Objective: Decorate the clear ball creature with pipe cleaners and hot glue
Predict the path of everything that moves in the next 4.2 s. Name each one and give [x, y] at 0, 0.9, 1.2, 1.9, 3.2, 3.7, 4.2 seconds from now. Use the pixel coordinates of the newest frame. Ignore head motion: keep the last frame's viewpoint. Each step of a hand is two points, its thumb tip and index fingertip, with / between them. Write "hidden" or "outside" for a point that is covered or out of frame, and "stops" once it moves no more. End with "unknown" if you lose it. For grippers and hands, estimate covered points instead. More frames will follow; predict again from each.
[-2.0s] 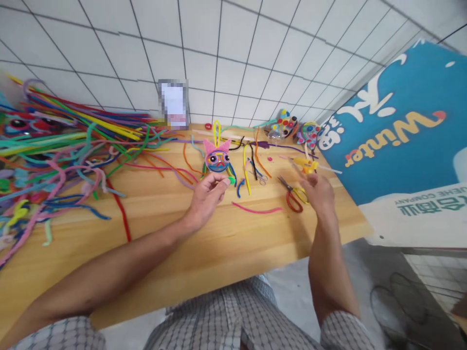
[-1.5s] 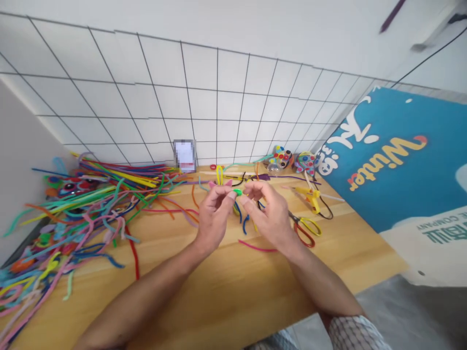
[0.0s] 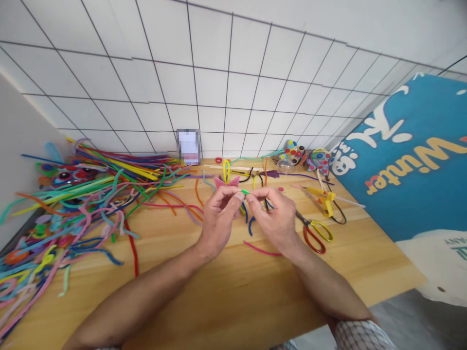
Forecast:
right hand: [250, 194]/[249, 199] [246, 195]/[247, 195] [249, 195]/[249, 191] [259, 191]/[260, 193] [255, 195]/[252, 193] stops

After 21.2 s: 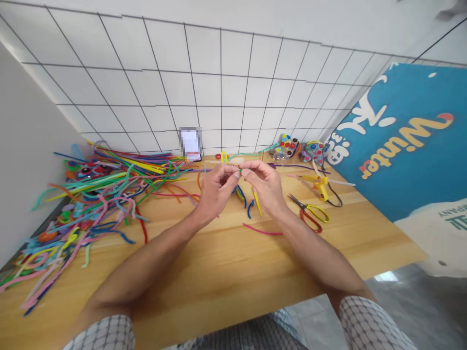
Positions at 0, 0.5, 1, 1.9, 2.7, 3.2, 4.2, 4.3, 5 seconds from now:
right hand: [240, 170]/[240, 168] [247, 165]/[248, 156] [245, 165]/[245, 163] [245, 164]/[241, 169] [247, 169]/[242, 175] [243, 173]/[240, 172] [241, 172]/[239, 169] [242, 173]/[239, 171] [240, 173]/[243, 169]

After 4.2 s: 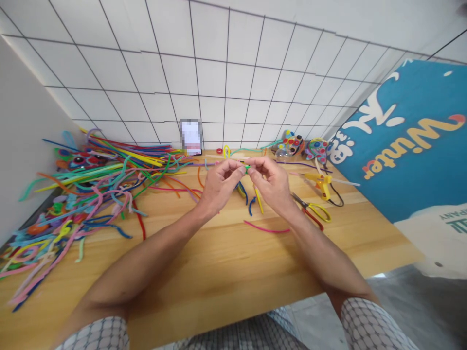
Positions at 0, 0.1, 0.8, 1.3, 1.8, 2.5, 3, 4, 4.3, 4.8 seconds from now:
small green button: [247, 168] [247, 168] [246, 168] [245, 167] [246, 168] [232, 225] stops
left hand: [250, 167]/[244, 172] [249, 168]/[244, 173] [245, 170]/[245, 169] [246, 168]/[244, 170] [248, 168]/[243, 174] [234, 161]/[232, 167] [224, 223]/[225, 222] [230, 242]/[236, 232] stops
right hand: [246, 168]/[244, 165] [246, 169]/[243, 167] [244, 169]/[248, 165] [245, 169]/[246, 167] [248, 170]/[244, 169] [235, 218]/[232, 222] [235, 227]/[232, 225] [250, 207]/[244, 207] [265, 191]/[260, 192] [252, 207]/[248, 211]

